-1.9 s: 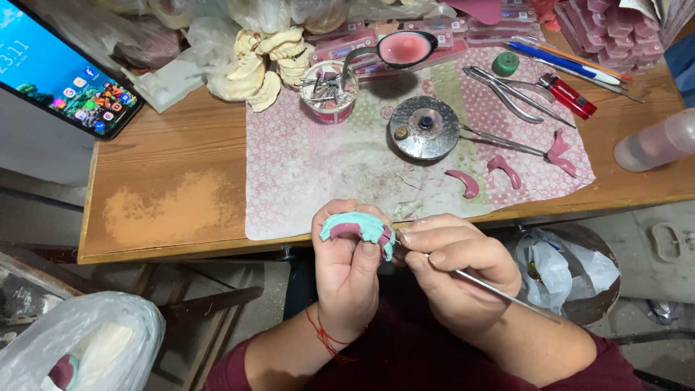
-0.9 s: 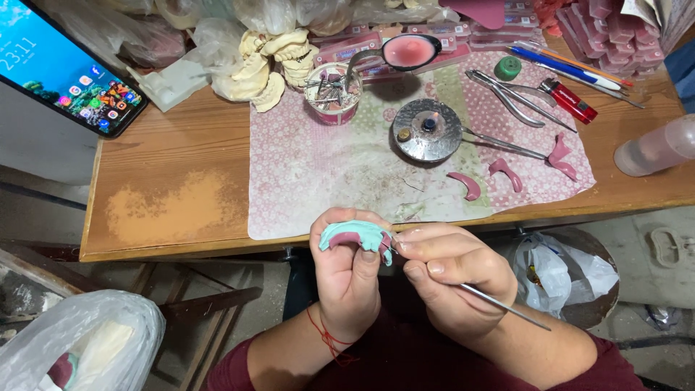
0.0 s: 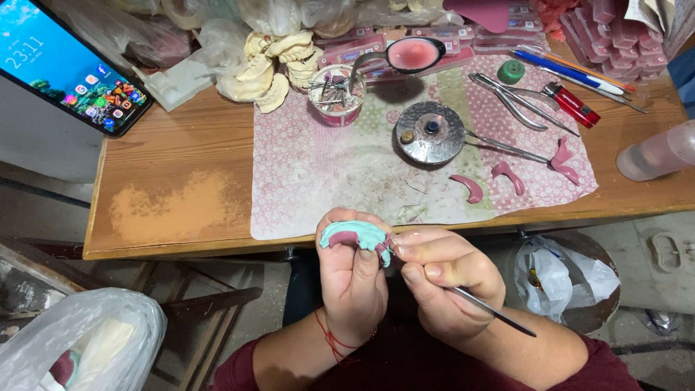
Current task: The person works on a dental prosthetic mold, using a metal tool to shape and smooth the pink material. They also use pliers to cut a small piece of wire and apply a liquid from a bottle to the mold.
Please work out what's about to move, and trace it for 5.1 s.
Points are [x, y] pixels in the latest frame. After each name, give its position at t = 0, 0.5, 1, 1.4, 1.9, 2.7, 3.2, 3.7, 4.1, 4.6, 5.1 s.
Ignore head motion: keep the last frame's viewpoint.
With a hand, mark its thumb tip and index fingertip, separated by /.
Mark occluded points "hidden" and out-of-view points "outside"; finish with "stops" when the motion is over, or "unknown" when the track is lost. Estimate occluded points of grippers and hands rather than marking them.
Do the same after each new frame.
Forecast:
teal and pink dental mold: [356, 236] [357, 233] [354, 247] [352, 258] [348, 261] [360, 241] [364, 242] [366, 246] [274, 222] [318, 197] [312, 197]
metal scalpel: [465, 294] [461, 300] [480, 303] [478, 308] [467, 318] [487, 295] [492, 298] [495, 294] [459, 285] [430, 256] [546, 247]
left hand: [366, 243]/[353, 219] [366, 241]/[355, 217] [370, 254]/[342, 228] [364, 266]/[337, 242] [363, 271]/[332, 250] [372, 258]/[358, 222] [376, 258]/[363, 221] [378, 267]/[371, 231] [287, 228]/[267, 197] [338, 203]/[326, 170] [337, 203]/[321, 165]
right hand: [409, 270]/[432, 277] [412, 270]/[429, 278] [426, 284]/[452, 282] [425, 291]/[449, 290] [413, 290]/[436, 299] [425, 289]/[447, 284] [427, 288]/[451, 285] [437, 295]/[457, 285] [431, 280]/[426, 264] [403, 260]/[422, 248] [518, 240]/[539, 238]

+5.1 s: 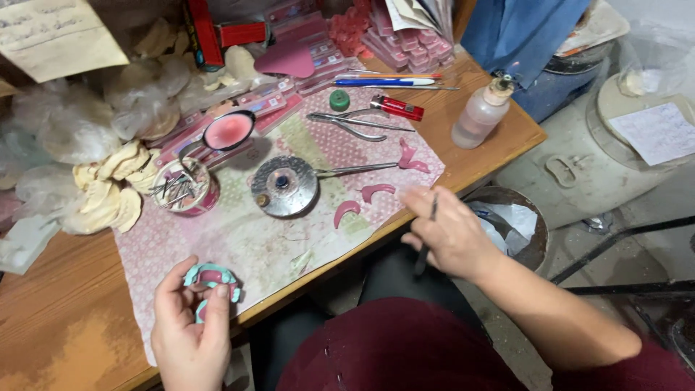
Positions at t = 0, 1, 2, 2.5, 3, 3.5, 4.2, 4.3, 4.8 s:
teal and pink dental mold: [212, 285] [234, 256] [219, 271] stops
metal scalpel: [427, 235] [443, 192] [405, 225] [552, 233] [430, 248] [385, 251] [390, 196] stops
crescent-shaped pink wax piece: [346, 210] [346, 210] [346, 210] [343, 226] [340, 244] [336, 265] [266, 177] [270, 179] [286, 185]
left hand: [221, 288]/[190, 260] [234, 262]/[226, 246] [316, 226]/[312, 215] [356, 249]/[340, 239] [342, 266]/[349, 257] [327, 279]/[323, 274] [258, 190]/[252, 202] [262, 193]/[255, 204] [280, 202]/[272, 219]
right hand: [404, 238]/[418, 229] [422, 187]/[419, 170] [377, 232]/[391, 223] [534, 208]/[549, 227] [394, 253]/[418, 247] [350, 265]/[380, 259] [349, 200]/[385, 208] stops

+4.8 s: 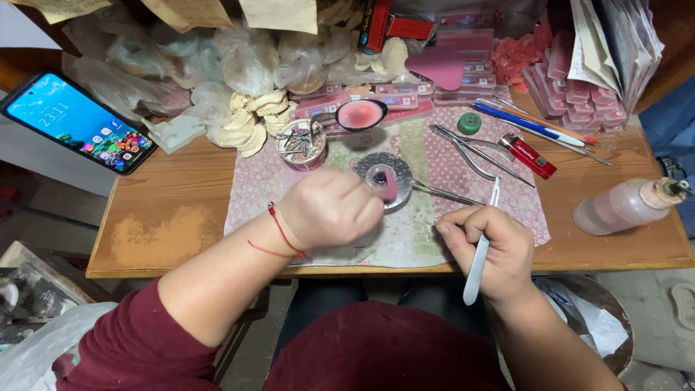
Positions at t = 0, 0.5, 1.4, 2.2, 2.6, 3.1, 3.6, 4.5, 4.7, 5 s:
metal scalpel: [482, 241] [482, 242] [485, 243] [552, 250] [525, 256] [513, 260] [513, 260] [512, 263] [510, 263] [511, 269]
crescent-shaped pink wax piece: [389, 184] [380, 175] [371, 173] [477, 228] [479, 224] stops
left hand: [380, 198]/[364, 208] [369, 183]/[354, 197] [360, 175]/[346, 191] [466, 237]/[459, 245] [485, 248]/[483, 238] [480, 246]/[481, 239] [472, 240]/[475, 241] stops
right hand: [440, 222]/[471, 249] [440, 222]/[472, 249] [445, 221]/[475, 249] [537, 230]/[550, 221] [501, 240]/[520, 246] [491, 241]/[504, 255] [489, 242]/[500, 253] [489, 245]/[499, 256] [489, 246]/[499, 257] [492, 247]/[503, 264]

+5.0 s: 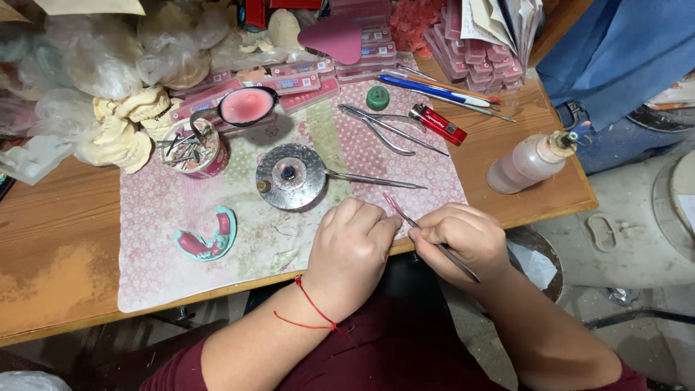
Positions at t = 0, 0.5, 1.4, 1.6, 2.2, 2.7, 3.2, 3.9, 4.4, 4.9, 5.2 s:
metal scalpel: [435, 244] [438, 253] [488, 233] [422, 188] [412, 164] stops
crescent-shaped pink wax piece: [392, 204] [392, 207] [393, 228] [382, 249] [416, 267] [576, 332] [661, 335] [539, 319] [326, 324] [297, 173] [291, 174]
left hand: [391, 223]/[395, 226] [391, 223]/[393, 226] [403, 266]/[394, 240] [371, 265]/[380, 260] [409, 298]/[404, 296] [560, 340]/[554, 333] [578, 303]/[582, 296] [523, 329]/[525, 331] [314, 335]/[317, 325] [186, 270]/[164, 230] [210, 263]/[197, 230]
right hand: [412, 228]/[425, 243] [418, 234]/[435, 258] [456, 239]/[461, 234] [489, 292]/[417, 170] [428, 258]/[423, 258] [586, 330]/[583, 337] [668, 331]/[670, 329] [577, 321]/[545, 300] [338, 322]/[346, 320] [314, 173]/[318, 181] [302, 172]/[309, 176]

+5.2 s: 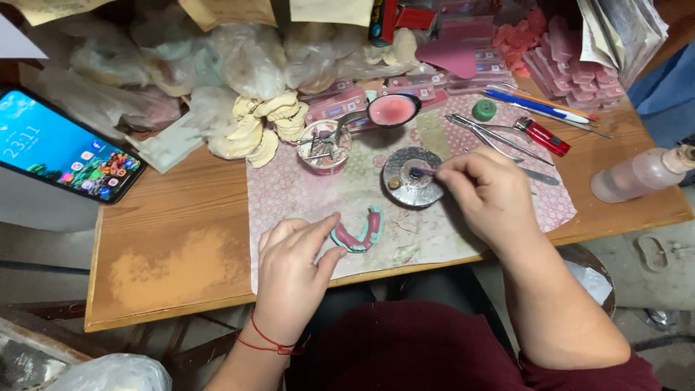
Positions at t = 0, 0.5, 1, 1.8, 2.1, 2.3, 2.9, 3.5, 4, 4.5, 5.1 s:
crescent-shaped pink wax piece: [427, 172] [414, 184] [417, 168] [368, 240] [360, 228] [363, 232] [366, 235] [364, 234] [360, 241] [364, 239] [369, 242]
left hand: [344, 250]/[336, 219] [403, 185]/[400, 179] [390, 173]/[390, 173] [364, 244]/[361, 244] [353, 232]/[348, 235] [352, 231]/[349, 236] [347, 230]/[345, 241] [360, 228]/[355, 237] [341, 235]/[343, 233] [361, 247]/[359, 242] [369, 248]/[362, 239]
right hand: [440, 170]/[444, 174] [429, 182]/[430, 185] [445, 167]/[440, 161] [376, 231]/[372, 233] [384, 220]/[379, 221] [384, 227]/[374, 223] [384, 234]/[371, 231] [385, 238]/[370, 227] [380, 240]/[367, 232] [379, 240]/[371, 236] [382, 240]/[375, 237]

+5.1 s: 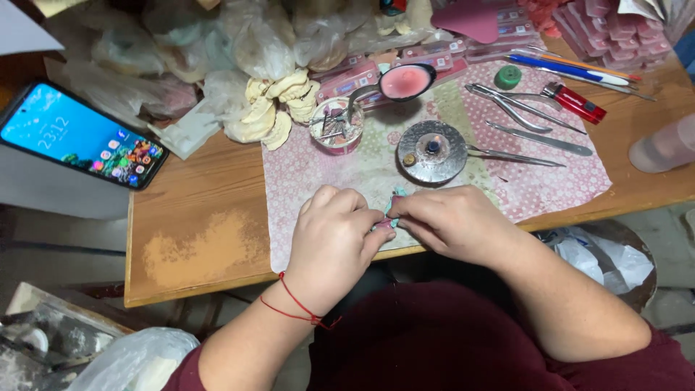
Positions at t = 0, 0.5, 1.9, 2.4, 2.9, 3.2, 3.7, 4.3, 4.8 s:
crescent-shaped pink wax piece: [386, 223] [401, 207] [443, 147] [372, 222] [381, 220] [381, 220] [384, 223] [385, 222] [389, 222]
left hand: [386, 229]/[379, 220] [390, 219]/[389, 218] [344, 218]/[327, 195] [363, 225]/[366, 211] [368, 220]/[370, 221] [369, 219]/[371, 221] [367, 217]/[375, 224] [368, 235]/[373, 227] [368, 218]/[387, 216]
right hand: [399, 220]/[392, 217] [409, 209]/[396, 191] [459, 144]/[459, 142] [400, 208]/[389, 214] [406, 203]/[390, 202] [404, 219]/[388, 210] stops

